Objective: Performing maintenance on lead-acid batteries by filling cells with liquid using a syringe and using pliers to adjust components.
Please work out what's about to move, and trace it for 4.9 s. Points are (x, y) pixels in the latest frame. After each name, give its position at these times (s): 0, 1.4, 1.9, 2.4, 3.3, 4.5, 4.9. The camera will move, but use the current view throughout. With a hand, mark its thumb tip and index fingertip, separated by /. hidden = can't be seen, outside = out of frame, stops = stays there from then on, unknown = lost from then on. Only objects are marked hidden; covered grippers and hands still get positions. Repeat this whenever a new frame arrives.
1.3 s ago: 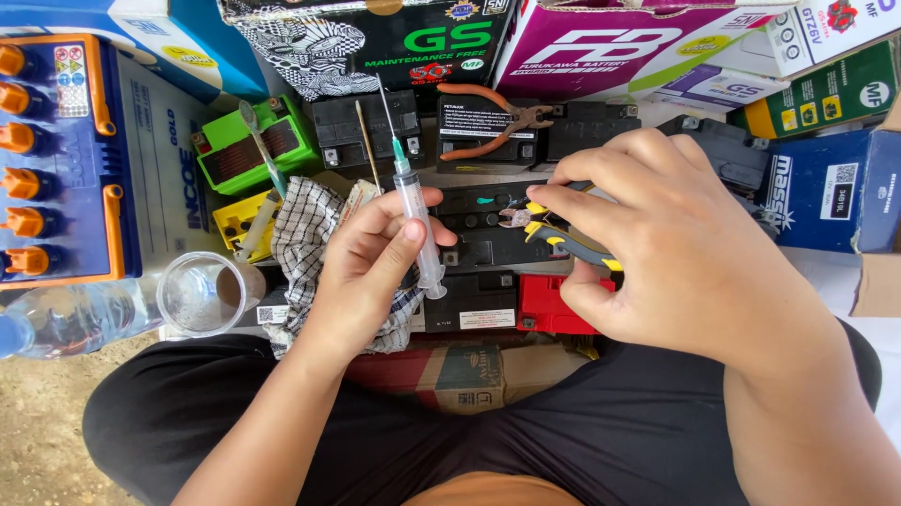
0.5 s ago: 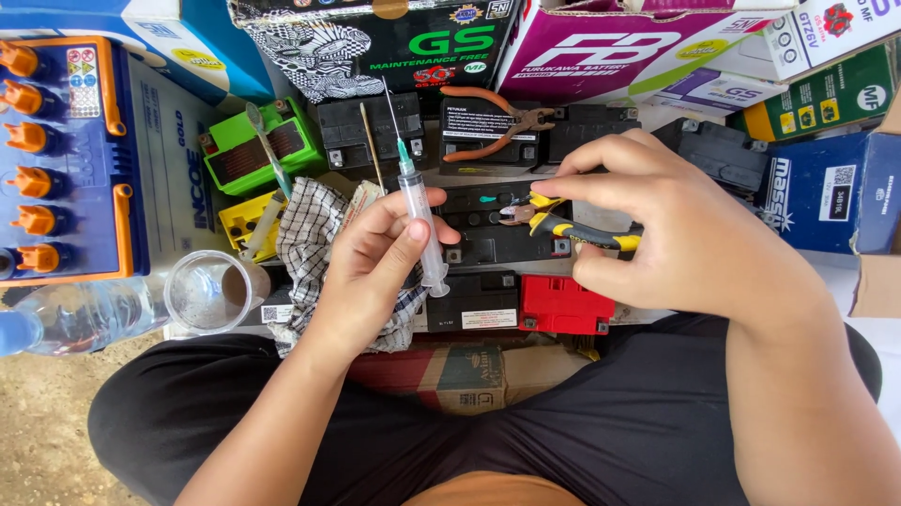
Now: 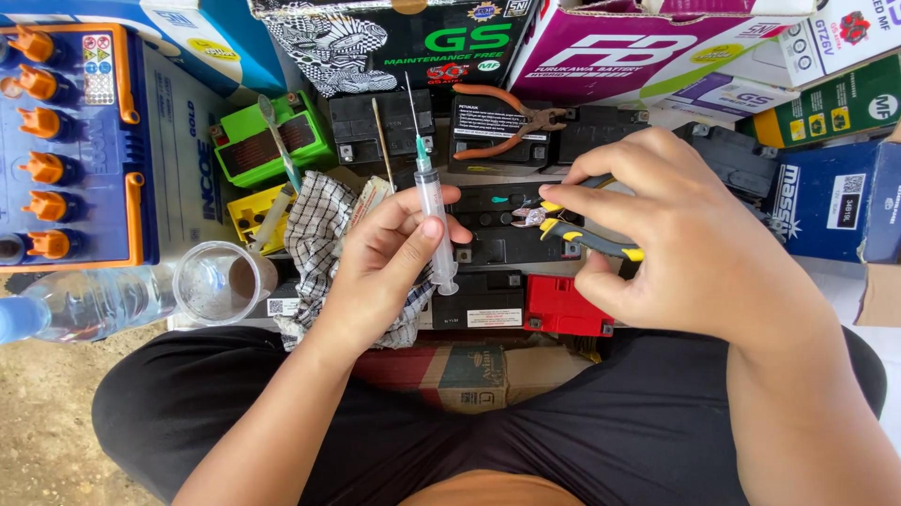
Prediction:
yellow and black cutting pliers: (566, 221) (583, 204) (567, 218) (570, 214) (571, 214) (605, 124) (602, 125)
right hand: (592, 257)/(547, 203) (613, 239)/(560, 183) (598, 247)/(547, 196) (594, 245)/(551, 191) (595, 252)/(555, 192) (607, 163)/(628, 88) (590, 169)/(603, 100)

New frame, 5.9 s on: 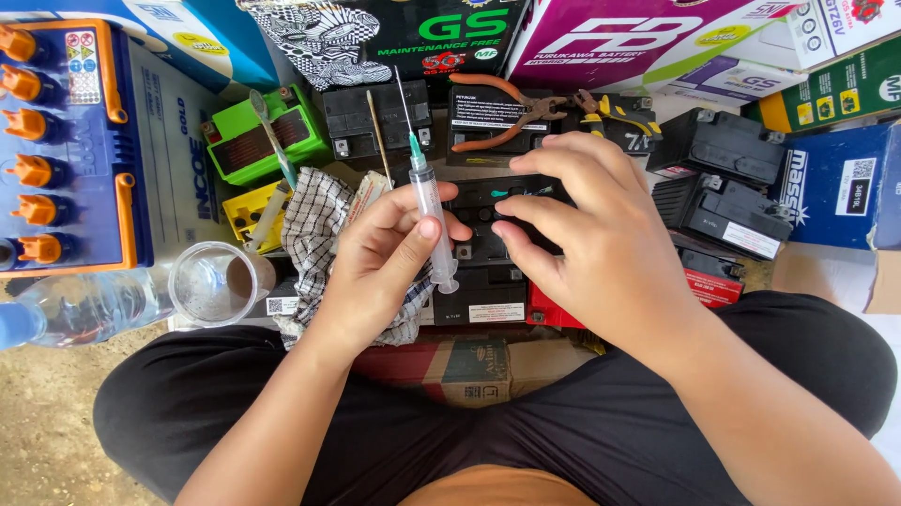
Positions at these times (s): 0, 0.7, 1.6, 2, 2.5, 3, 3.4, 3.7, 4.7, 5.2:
clear plastic syringe with green needle hub: (432, 219) (431, 217) (433, 217) (431, 215) (429, 215) (428, 215) (419, 215) (454, 222) (590, 172) (553, 188)
left hand: (434, 230)/(449, 192) (433, 227)/(448, 190) (435, 225)/(450, 188) (434, 224)/(449, 187) (432, 224)/(447, 187) (429, 226)/(444, 189) (422, 227)/(393, 140) (441, 235)/(469, 193) (468, 137)/(481, 96) (490, 173)/(511, 118)
right hand: (503, 227)/(508, 209) (523, 195)/(528, 177) (525, 196)/(528, 180) (530, 198)/(527, 185) (540, 215)/(525, 179) (541, 217)/(515, 185) (502, 236)/(482, 220) (436, 298)/(410, 308) (635, 157)/(631, 99) (573, 184)/(588, 116)

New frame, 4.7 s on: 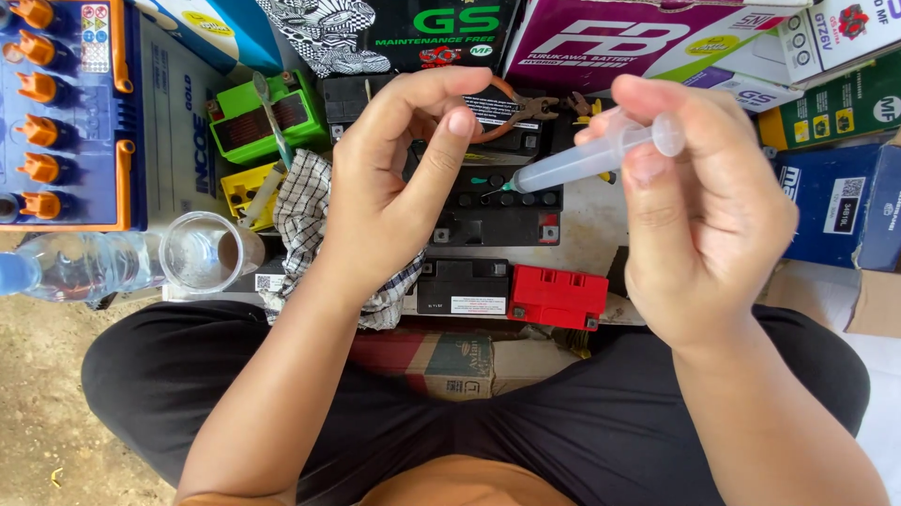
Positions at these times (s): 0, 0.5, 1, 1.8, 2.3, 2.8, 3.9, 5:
clear plastic syringe with green needle hub: (584, 160) (548, 176) (514, 150) (554, 129) (560, 124) (561, 126) (551, 122) (554, 123)
left hand: (466, 122)/(481, 82) (487, 160)/(510, 105) (504, 185)/(520, 127) (542, 169)/(556, 133) (544, 164)/(559, 138) (542, 166)/(561, 140) (525, 163)/(550, 126) (527, 168)/(549, 134)
right hand: (629, 146)/(628, 89) (568, 172)/(586, 104) (526, 136)/(522, 92) (570, 106)/(575, 66) (577, 93)/(581, 59) (575, 92)/(580, 62) (571, 86)/(581, 56) (580, 79)/(588, 44)

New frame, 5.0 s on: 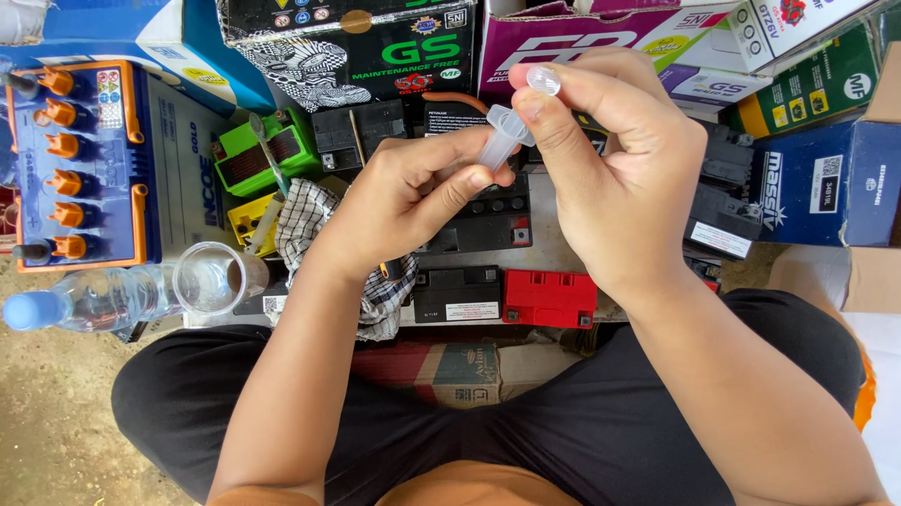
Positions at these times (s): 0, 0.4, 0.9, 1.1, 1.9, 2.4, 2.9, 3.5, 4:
right hand: (517, 98)/(519, 68) (523, 93)/(523, 65) (525, 92)/(527, 59) (525, 90)/(527, 59) (529, 84)/(535, 53) (533, 77)/(538, 48) (538, 73)/(541, 47) (542, 70)/(548, 39) (547, 57)/(553, 26)

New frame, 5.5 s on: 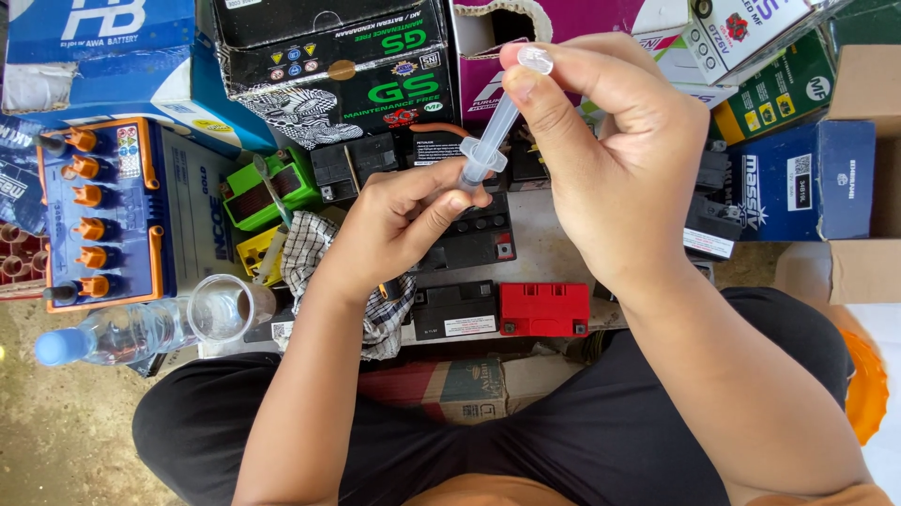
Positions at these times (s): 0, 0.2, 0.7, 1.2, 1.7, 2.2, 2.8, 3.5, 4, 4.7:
clear plastic syringe with green needle hub: (483, 157) (483, 157) (485, 156) (486, 157) (487, 156) (488, 157) (490, 158) (491, 156) (495, 156) (526, 151)
left hand: (466, 201)/(481, 170) (466, 202)/(481, 170) (466, 200)/(481, 172) (468, 202)/(483, 179) (466, 202)/(481, 175) (469, 202)/(483, 178) (470, 203)/(484, 176) (470, 203)/(484, 172) (470, 203)/(485, 175) (484, 201)/(503, 164)
right hand: (513, 76)/(513, 53) (514, 76)/(514, 47) (518, 74)/(519, 49) (521, 73)/(522, 47) (523, 73)/(527, 44) (527, 65)/(527, 41) (531, 64)/(534, 37) (535, 60)/(538, 35) (541, 62)/(543, 37) (493, 188)/(492, 135)

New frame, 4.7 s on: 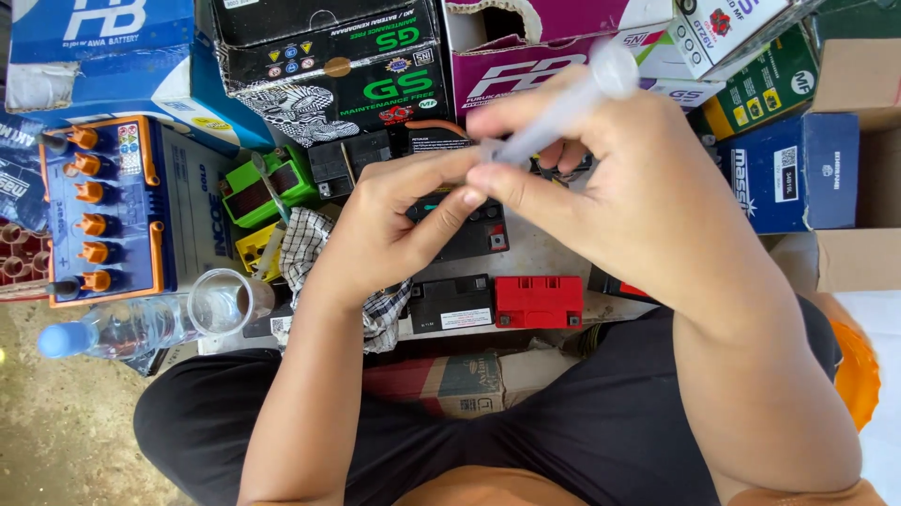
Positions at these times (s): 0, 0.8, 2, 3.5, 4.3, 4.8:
clear plastic syringe with green needle hub: (515, 146) (656, 377) outside (880, 465) stops
left hand: (477, 197)/(493, 160) (650, 366)/(679, 330) outside (889, 451)/outside (900, 459)/outside outside
right hand: (483, 183)/(480, 131) (616, 404)/(637, 413) outside (807, 432)/(841, 434) (803, 431)/(833, 431) (802, 431)/(827, 432)

